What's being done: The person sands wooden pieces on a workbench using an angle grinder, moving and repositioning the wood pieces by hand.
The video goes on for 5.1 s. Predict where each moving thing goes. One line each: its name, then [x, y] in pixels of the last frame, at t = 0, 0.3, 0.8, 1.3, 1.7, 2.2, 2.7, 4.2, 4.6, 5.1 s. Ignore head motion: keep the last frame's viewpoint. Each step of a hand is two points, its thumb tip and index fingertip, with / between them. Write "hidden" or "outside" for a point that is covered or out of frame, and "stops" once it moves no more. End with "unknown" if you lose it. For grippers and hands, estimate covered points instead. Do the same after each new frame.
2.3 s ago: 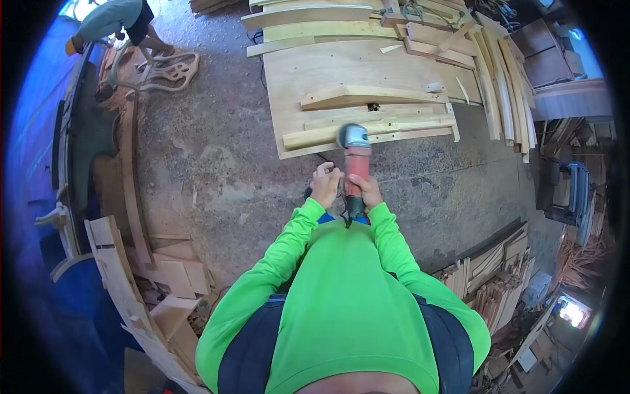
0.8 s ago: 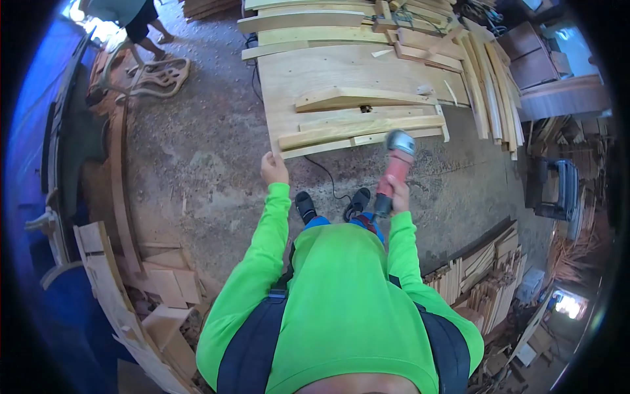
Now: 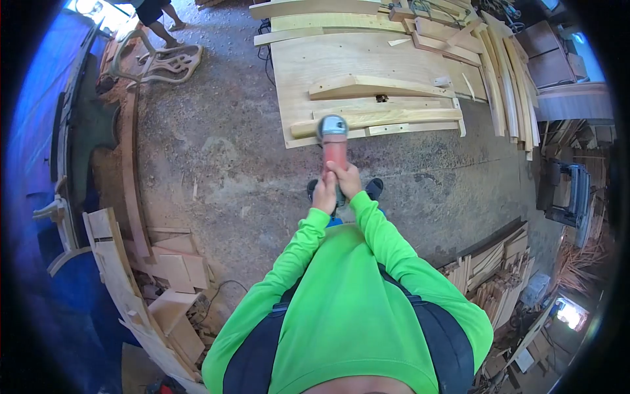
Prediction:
red angle grinder: [335, 156] [326, 156] [348, 153] [330, 161] [407, 146] [433, 144] [444, 144] [438, 145] [445, 148] [406, 152]
left hand: [330, 173]/[331, 174] [321, 174]/[323, 176] [344, 170]/[345, 171] [337, 179]/[336, 176] [406, 162]/[399, 165] [435, 160]/[428, 161] [451, 160]/[442, 159] [444, 164]/[438, 160] [446, 165]/[435, 166] [412, 172]/[402, 167]
right hand: [330, 163]/[328, 166] [320, 165]/[321, 166] [345, 160]/[342, 161] [330, 173]/[330, 171] [405, 152]/[399, 153] [436, 151]/[429, 151] [448, 152]/[441, 150] [442, 155]/[437, 154] [444, 155]/[441, 154] [408, 162]/[405, 160]

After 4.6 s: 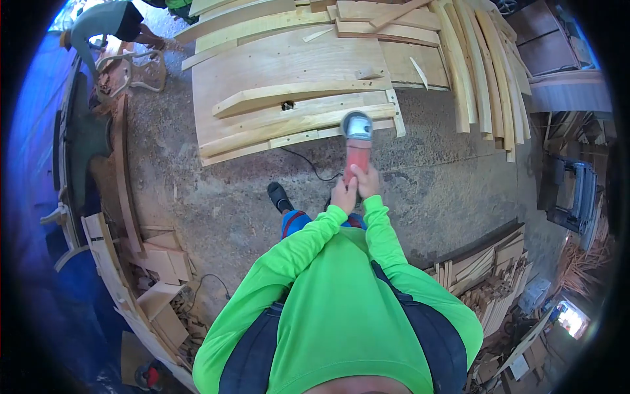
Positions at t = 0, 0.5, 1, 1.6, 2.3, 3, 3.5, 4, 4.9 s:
red angle grinder: [357, 156] [301, 165] [236, 179] [240, 177] [233, 176] [221, 182] [261, 172] [275, 169] [229, 175]
long rounded wooden piece: [296, 125] [296, 125] [296, 125] [296, 125] [296, 125] [296, 125] [296, 125] [288, 128] [259, 132]
left hand: [354, 178]/[348, 177] [305, 188]/[302, 181] [242, 200]/[244, 192] [239, 198]/[243, 196] [232, 197]/[240, 194] [218, 203]/[226, 198] [241, 194]/[244, 192] [200, 149]/[202, 147] [173, 154]/[193, 146]
right hand: [352, 166]/[353, 164] [299, 178]/[301, 174] [230, 193]/[238, 186] [229, 188]/[235, 187] [222, 186]/[228, 186] [213, 192]/[220, 190] [254, 179]/[260, 178] [266, 179]/[271, 175] [222, 186]/[229, 183]

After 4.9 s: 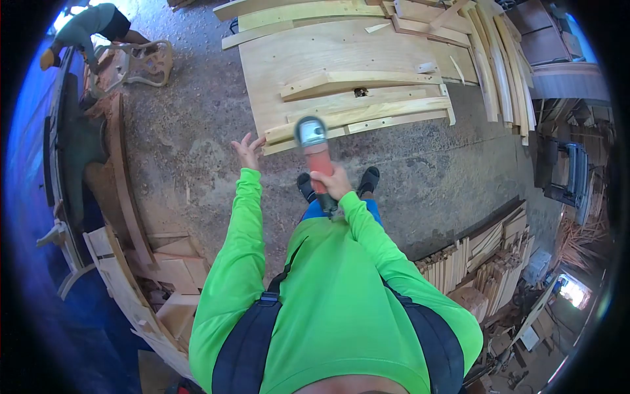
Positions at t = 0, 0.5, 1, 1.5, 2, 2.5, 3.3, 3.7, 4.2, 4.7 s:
red angle grinder: [319, 162] [404, 154] [433, 187] [421, 170] [358, 156] [275, 174] [278, 170] [353, 150] [300, 167] [367, 146]
left hand: [232, 140]/[250, 133] [279, 140]/[266, 128] [277, 133]/[268, 131] [278, 129]/[260, 133] [264, 146]/[256, 155] [274, 193]/[287, 191] [284, 190]/[288, 183] [348, 170]/[343, 168] [308, 184]/[307, 177] [368, 167]/[362, 163]
right hand: [313, 174]/[316, 170] [400, 155]/[394, 156] [431, 187]/[423, 186] [418, 173]/[411, 173] [351, 163]/[351, 162] [270, 187]/[275, 183] [274, 181]/[281, 178] [348, 152]/[346, 154] [297, 175]/[300, 170] [367, 151]/[364, 153]

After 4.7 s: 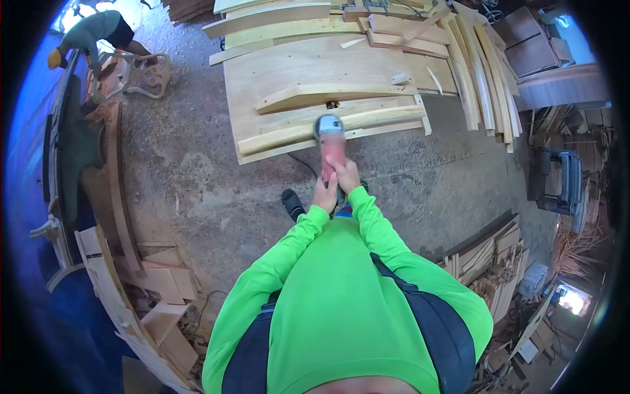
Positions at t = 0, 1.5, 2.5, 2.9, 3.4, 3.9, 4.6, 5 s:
red angle grinder: [333, 154] [417, 140] [423, 144] [353, 159] [306, 171] [306, 168] [273, 174] [273, 169]
left hand: [334, 174]/[330, 172] [423, 157]/[413, 156] [420, 165]/[410, 160] [366, 177]/[357, 175] [318, 191]/[313, 186] [308, 193]/[304, 188] [274, 198]/[276, 196] [277, 192]/[279, 191]
right hand: [330, 158]/[329, 161] [421, 144]/[415, 145] [421, 149]/[417, 150] [355, 170]/[353, 166] [307, 182]/[310, 176] [298, 179]/[302, 178] [262, 183]/[268, 183] [266, 178]/[272, 178]

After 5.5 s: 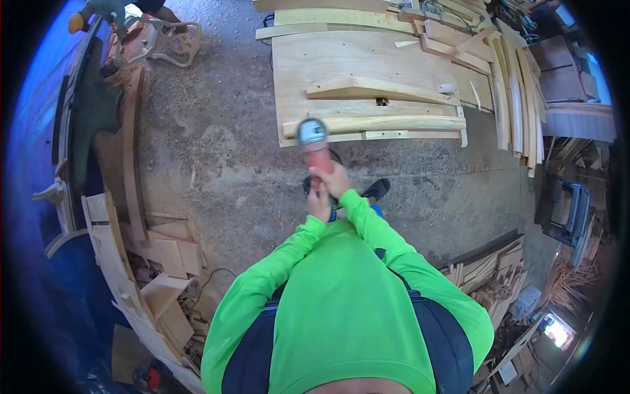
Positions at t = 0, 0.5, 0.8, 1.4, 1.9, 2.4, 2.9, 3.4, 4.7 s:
red angle grinder: [318, 160] [322, 166] [402, 162] [463, 241] [468, 217] [443, 172] [307, 152] [299, 162] [377, 155]
left hand: [323, 183]/[322, 179] [314, 190]/[316, 188] [293, 151]/[279, 137] [298, 131]/[294, 115] [293, 123]/[287, 123] [302, 133]/[281, 119] [302, 176]/[303, 175] [298, 182]/[301, 185] [377, 176]/[371, 177]
right hand: [313, 170]/[317, 168] [314, 175]/[320, 176] [396, 162]/[393, 160] [469, 239]/[460, 234] [471, 215]/[463, 213] [440, 172]/[437, 172] [300, 160]/[304, 160] [293, 169]/[296, 172] [375, 161]/[371, 163]

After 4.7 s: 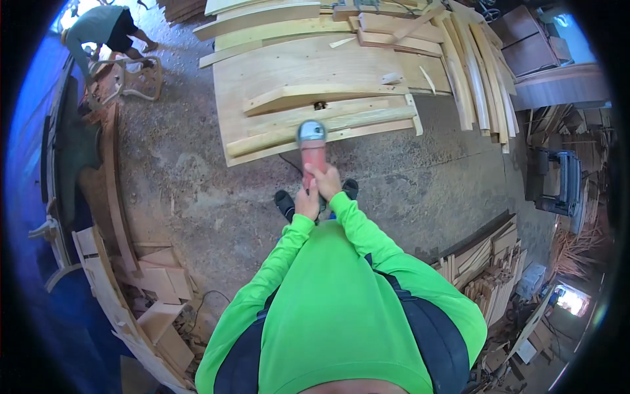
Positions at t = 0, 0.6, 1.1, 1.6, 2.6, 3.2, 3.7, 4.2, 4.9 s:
red angle grinder: [313, 160] [391, 143] [403, 142] [390, 148] [315, 166] [268, 181] [250, 185] [263, 175] [278, 166]
left hand: [314, 181]/[313, 183] [388, 160]/[381, 167] [404, 158]/[397, 160] [392, 168]/[385, 166] [315, 190]/[313, 190] [273, 203]/[274, 202] [256, 205]/[258, 202] [262, 198]/[265, 196] [277, 187]/[280, 187]
right hand: [308, 166]/[309, 169] [391, 145]/[386, 149] [404, 143]/[399, 144] [392, 154]/[388, 155] [309, 174]/[310, 173] [263, 193]/[267, 190] [244, 195]/[251, 192] [255, 184]/[261, 182] [271, 173]/[275, 173]

